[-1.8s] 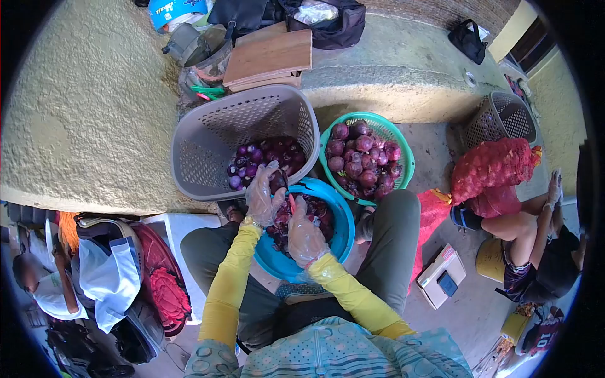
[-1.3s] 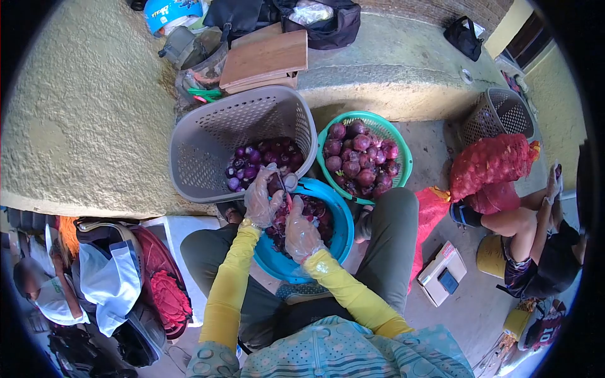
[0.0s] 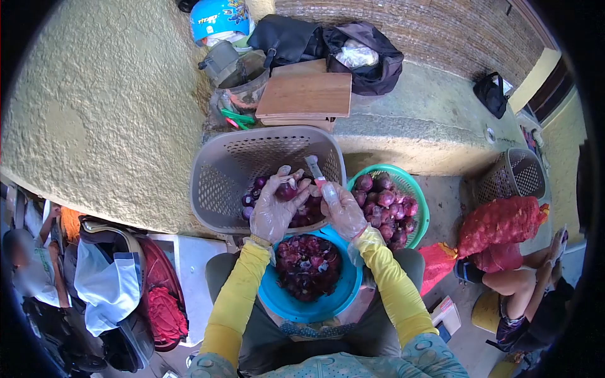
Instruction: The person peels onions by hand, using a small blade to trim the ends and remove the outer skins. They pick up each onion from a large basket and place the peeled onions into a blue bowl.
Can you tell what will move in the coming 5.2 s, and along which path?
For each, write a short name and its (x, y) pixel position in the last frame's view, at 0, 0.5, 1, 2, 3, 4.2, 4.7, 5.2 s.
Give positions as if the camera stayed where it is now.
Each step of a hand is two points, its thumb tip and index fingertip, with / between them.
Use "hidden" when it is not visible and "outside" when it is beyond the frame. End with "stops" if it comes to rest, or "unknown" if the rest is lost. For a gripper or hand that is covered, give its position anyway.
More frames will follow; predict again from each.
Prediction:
small pink utility knife: (320, 180) (312, 195) (318, 253) (324, 180) (321, 201) (322, 202) (320, 206) (323, 200)
red onion: (285, 191) (271, 187) (267, 190) (279, 189) (299, 195) stops
left hand: (271, 178)/(288, 171) (259, 174)/(271, 166) (252, 177)/(269, 168) (262, 172)/(281, 168) (282, 175)/(309, 173) stops
right hand: (324, 186)/(313, 187) (320, 201)/(311, 208) (324, 255)/(334, 254) (326, 187)/(315, 192) (306, 214)/(317, 205) (308, 209)/(323, 212) (305, 212)/(318, 210) (304, 214)/(323, 206)

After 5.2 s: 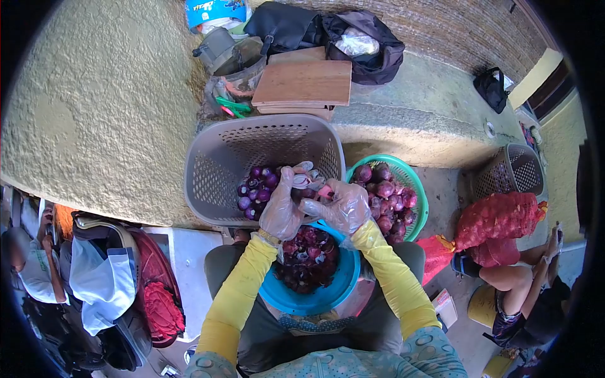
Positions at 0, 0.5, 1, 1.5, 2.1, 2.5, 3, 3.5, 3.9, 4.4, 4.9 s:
small pink utility knife: (322, 191) (323, 190) (325, 189) (320, 197) (329, 184) (332, 182) (334, 184) (332, 184) (319, 206) (320, 218) (322, 197)
left hand: (282, 168)/(309, 167) (280, 169)/(306, 167) (282, 169)/(305, 163) (292, 173)/(301, 162) (284, 170)/(304, 164) (287, 172)/(306, 163) (289, 173)/(304, 164) (292, 176)/(307, 167) (281, 172)/(304, 164) (285, 179)/(302, 172) (292, 181)/(309, 173)
right hand: (303, 206)/(323, 197) (306, 199)/(322, 196) (308, 195)/(327, 199) (308, 200)/(321, 202) (313, 191)/(327, 194) (318, 186)/(322, 197) (319, 185)/(322, 197) (321, 181)/(318, 192) (305, 211)/(314, 211) (305, 237)/(328, 225) (302, 218)/(321, 200)

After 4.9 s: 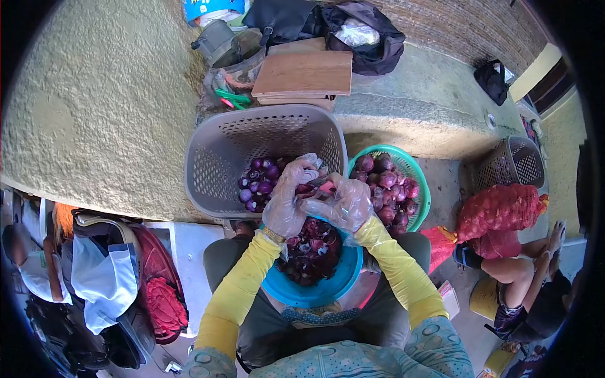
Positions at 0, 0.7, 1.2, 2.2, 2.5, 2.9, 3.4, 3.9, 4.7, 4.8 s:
small pink utility knife: (325, 186) (333, 187) (316, 236) (325, 217) (327, 200) (331, 188) (329, 186) (329, 185) (326, 192) (326, 191)
red onion: (305, 183) (306, 186) (288, 177) (283, 176) (289, 174) (302, 188) stops
left hand: (295, 171)/(312, 162) (305, 175)/(314, 161) (278, 164)/(288, 154) (261, 159)/(296, 161) (269, 155)/(300, 159) (287, 163)/(314, 174) (289, 165)/(315, 174) (289, 163)/(315, 172) (285, 163)/(308, 170) (284, 163)/(307, 170)
right hand: (305, 208)/(325, 189) (317, 195)/(327, 197) (307, 251)/(328, 241) (317, 231)/(329, 228) (318, 216)/(329, 213) (318, 201)/(333, 194) (315, 199)/(330, 194) (317, 196)/(332, 195) (315, 200)/(329, 200) (315, 202)/(329, 197)

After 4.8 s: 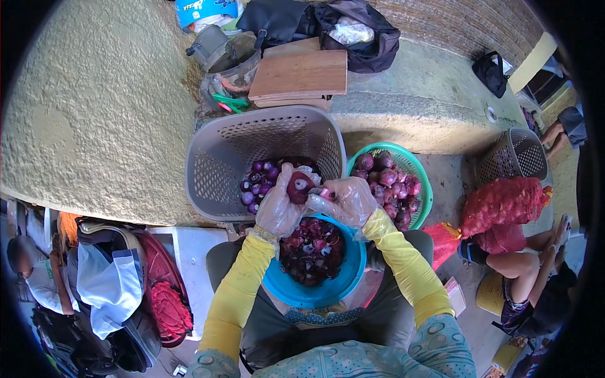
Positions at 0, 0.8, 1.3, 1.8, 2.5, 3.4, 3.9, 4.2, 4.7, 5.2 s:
small pink utility knife: (323, 192) (324, 194) (316, 223) (319, 237) (321, 233) (321, 235) (329, 238) (389, 167) (396, 159) (397, 162)
red onion: (301, 188) (301, 191) (292, 187) (279, 177) (285, 176) hidden hidden hidden hidden hidden
left hand: (281, 165)/(304, 171) (290, 167)/(317, 177) (277, 166)/(295, 170) (260, 162)/(286, 164) (267, 166)/(290, 166) (271, 168)/(284, 165) (269, 168)/(283, 165) (264, 168)/(276, 165) (266, 167)/(279, 163) (269, 166)/(282, 162)
right hand: (313, 203)/(328, 198) (312, 203)/(325, 200) (309, 236)/(323, 224) (319, 258)/(336, 239) (317, 252)/(334, 235) (325, 246)/(328, 237) (338, 248)/(343, 239) (381, 182)/(375, 172) (382, 168)/(390, 161) (379, 175)/(390, 166)

